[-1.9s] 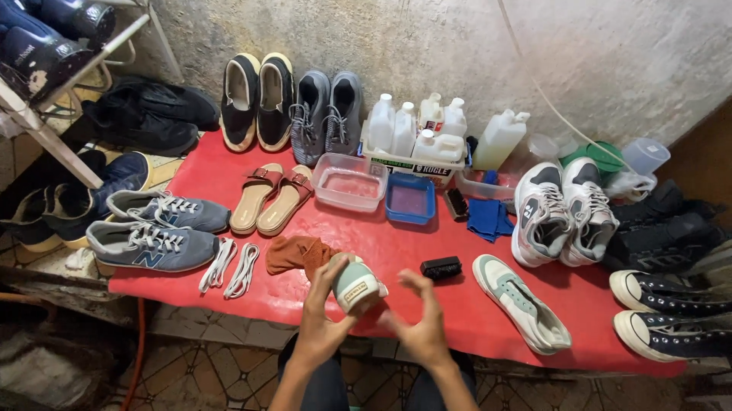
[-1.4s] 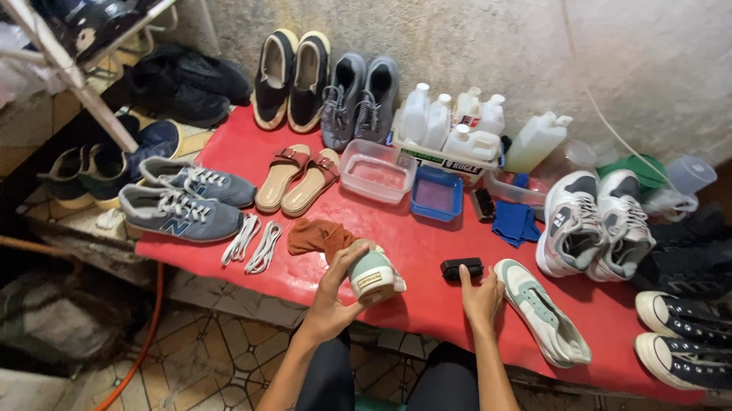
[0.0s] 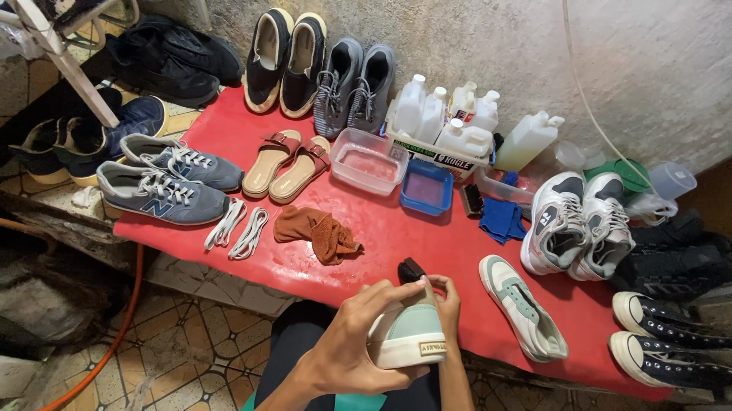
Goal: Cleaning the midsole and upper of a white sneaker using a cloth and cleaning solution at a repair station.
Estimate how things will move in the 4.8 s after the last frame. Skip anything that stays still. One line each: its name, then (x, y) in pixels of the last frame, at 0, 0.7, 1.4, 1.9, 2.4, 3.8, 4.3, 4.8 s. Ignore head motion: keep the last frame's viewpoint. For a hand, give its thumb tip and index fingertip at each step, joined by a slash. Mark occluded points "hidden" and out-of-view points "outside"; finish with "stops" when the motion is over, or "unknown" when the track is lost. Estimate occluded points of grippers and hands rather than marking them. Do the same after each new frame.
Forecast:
white and mint green sneaker: (407, 331) (393, 282) (378, 264) (381, 262) (392, 265) (381, 268) (384, 269) (390, 268)
black shoe brush: (412, 273) (419, 269) (373, 150) (368, 159) (375, 136) (400, 152) (412, 165) (445, 229)
left hand: (421, 368)/(425, 284) (407, 314)/(395, 256) (388, 287)/(365, 236) (371, 260)/(370, 239) (377, 273)/(386, 248) (391, 295)/(372, 240) (395, 294)/(375, 239) (402, 293)/(381, 236)
right hand: (424, 279)/(427, 281) (420, 285)/(431, 268) (385, 165)/(381, 149) (378, 170)/(377, 157) (375, 147)/(382, 134) (395, 163)/(409, 157) (408, 175)/(422, 160) (479, 217)/(439, 211)

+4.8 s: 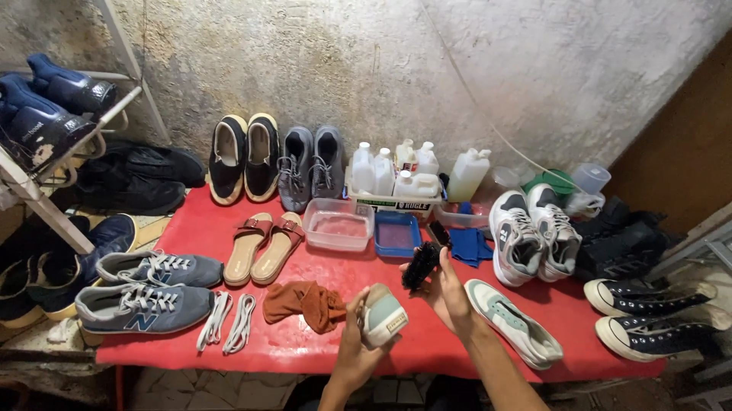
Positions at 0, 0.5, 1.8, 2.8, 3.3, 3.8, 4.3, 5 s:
white and mint green sneaker: (383, 316) (382, 306) (382, 302) stops
black shoe brush: (421, 267) (398, 279) (417, 291) (404, 306) (407, 299) (415, 288) stops
left hand: (400, 337)/(368, 289) (403, 321)/(366, 280) (401, 317)/(370, 279) (395, 316)/(369, 276) stops
right hand: (445, 250)/(412, 253) (398, 278)/(395, 271) (400, 308)/(406, 275) (385, 323)/(390, 292) (389, 315)/(396, 282) (403, 297)/(410, 268) (412, 292)/(415, 267) (399, 300)/(407, 267)

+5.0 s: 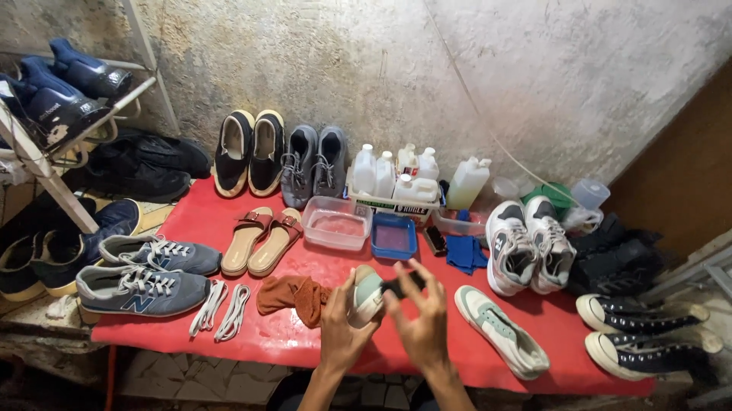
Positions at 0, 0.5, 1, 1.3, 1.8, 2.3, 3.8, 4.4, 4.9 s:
white and mint green sneaker: (367, 295) (363, 294) (364, 294) (363, 292) (364, 296) (369, 295) (372, 287) (380, 284) (376, 289)
black shoe brush: (403, 284) (396, 284) (388, 298) (387, 298) (396, 292) (402, 289) (381, 306) (382, 308) (396, 299)
left hand: (382, 313)/(355, 271) (380, 312)/(353, 271) (371, 312)/(353, 275) (371, 310)/(351, 273) (384, 313)/(352, 272) (385, 313)/(352, 273) (368, 310)/(359, 269) (369, 313)/(369, 280) (386, 321)/(366, 281)
right hand: (387, 295)/(397, 264) (379, 297)/(389, 265) (370, 315)/(374, 287) (370, 309)/(378, 285) (385, 300)/(395, 272) (399, 290)/(407, 269) (357, 329)/(358, 308) (362, 333)/(361, 316) (381, 314)/(375, 300)

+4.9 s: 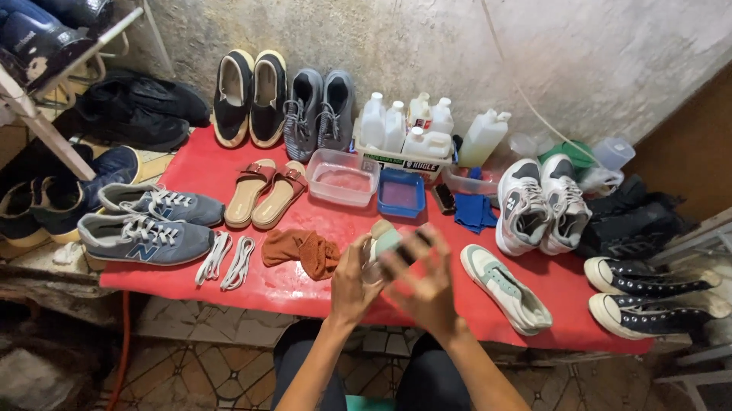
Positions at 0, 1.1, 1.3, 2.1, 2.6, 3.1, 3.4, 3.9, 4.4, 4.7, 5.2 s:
black shoe brush: (404, 255) (418, 238) (409, 243) (395, 252) (390, 261) (389, 268) (392, 266) (388, 267) (398, 258) (394, 264) (404, 254)
left hand: (391, 276)/(373, 235) (388, 274)/(366, 235) (387, 275)/(367, 236) (378, 271)/(367, 233) (381, 269)/(373, 235) (380, 271)/(372, 237) (378, 271)/(372, 236) (372, 265)/(374, 236) (378, 273)/(372, 236) (382, 267)/(375, 236) (388, 278)/(376, 238)
right hand: (388, 269)/(382, 254) (394, 253)/(400, 231) (390, 256)/(395, 239) (371, 275)/(369, 258) (372, 282)/(365, 269) (373, 288)/(367, 276) (373, 287)/(367, 276) (365, 290)/(369, 275) (373, 278)/(380, 262) (368, 288)/(373, 273) (381, 272)/(381, 254)

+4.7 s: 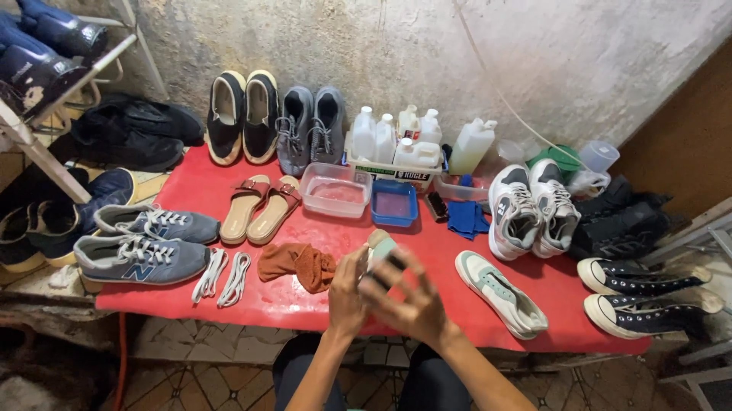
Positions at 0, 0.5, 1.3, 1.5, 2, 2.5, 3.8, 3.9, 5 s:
white and mint green sneaker: (381, 249) (377, 254) (376, 254) (375, 256) (371, 256) (370, 258) (369, 263) (368, 261) (374, 264)
black shoe brush: (387, 272) (396, 261) (405, 252) (406, 250) (399, 253) (398, 253) (406, 248) (397, 256) (409, 256)
right hand: (363, 297)/(366, 282) (375, 280)/(373, 263) (381, 270)/(387, 247) (385, 265)/(392, 243) (382, 267)/(395, 243) (382, 269)/(391, 244) (393, 258)/(406, 236) (383, 271)/(393, 246) (407, 258)/(419, 239)

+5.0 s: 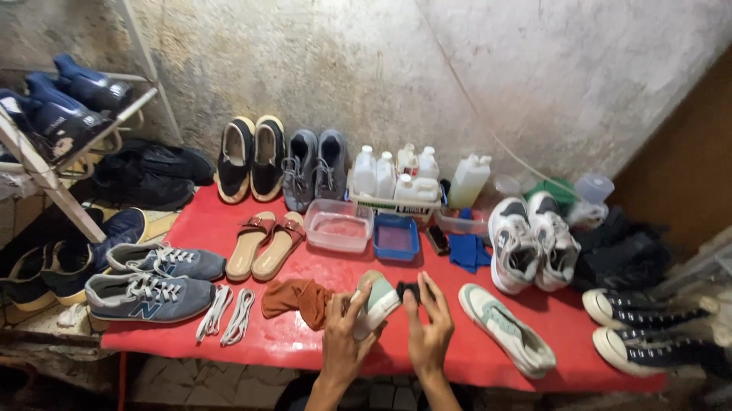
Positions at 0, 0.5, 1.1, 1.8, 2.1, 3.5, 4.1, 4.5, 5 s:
white and mint green sneaker: (376, 300) (372, 298) (373, 299) (371, 297) (369, 296) (365, 291) (362, 296) stops
black shoe brush: (411, 292) (413, 285) (413, 284) (391, 308) (394, 303) (383, 300) (386, 300) (398, 286) (393, 294)
left hand: (384, 322)/(368, 283) (383, 319)/(367, 279) (383, 321)/(369, 282) (378, 325)/(369, 282) (380, 322)/(367, 281) (359, 329)/(359, 282) (371, 322)/(355, 286) (374, 320)/(358, 283) (374, 326)/(355, 289)
right hand: (408, 295)/(420, 275) (392, 298)/(402, 275) (392, 296)/(404, 273) (378, 320)/(391, 293) (371, 320)/(378, 299) (363, 319)/(364, 299) (367, 313)/(372, 293) (395, 285)/(397, 269) (375, 311)/(381, 289)

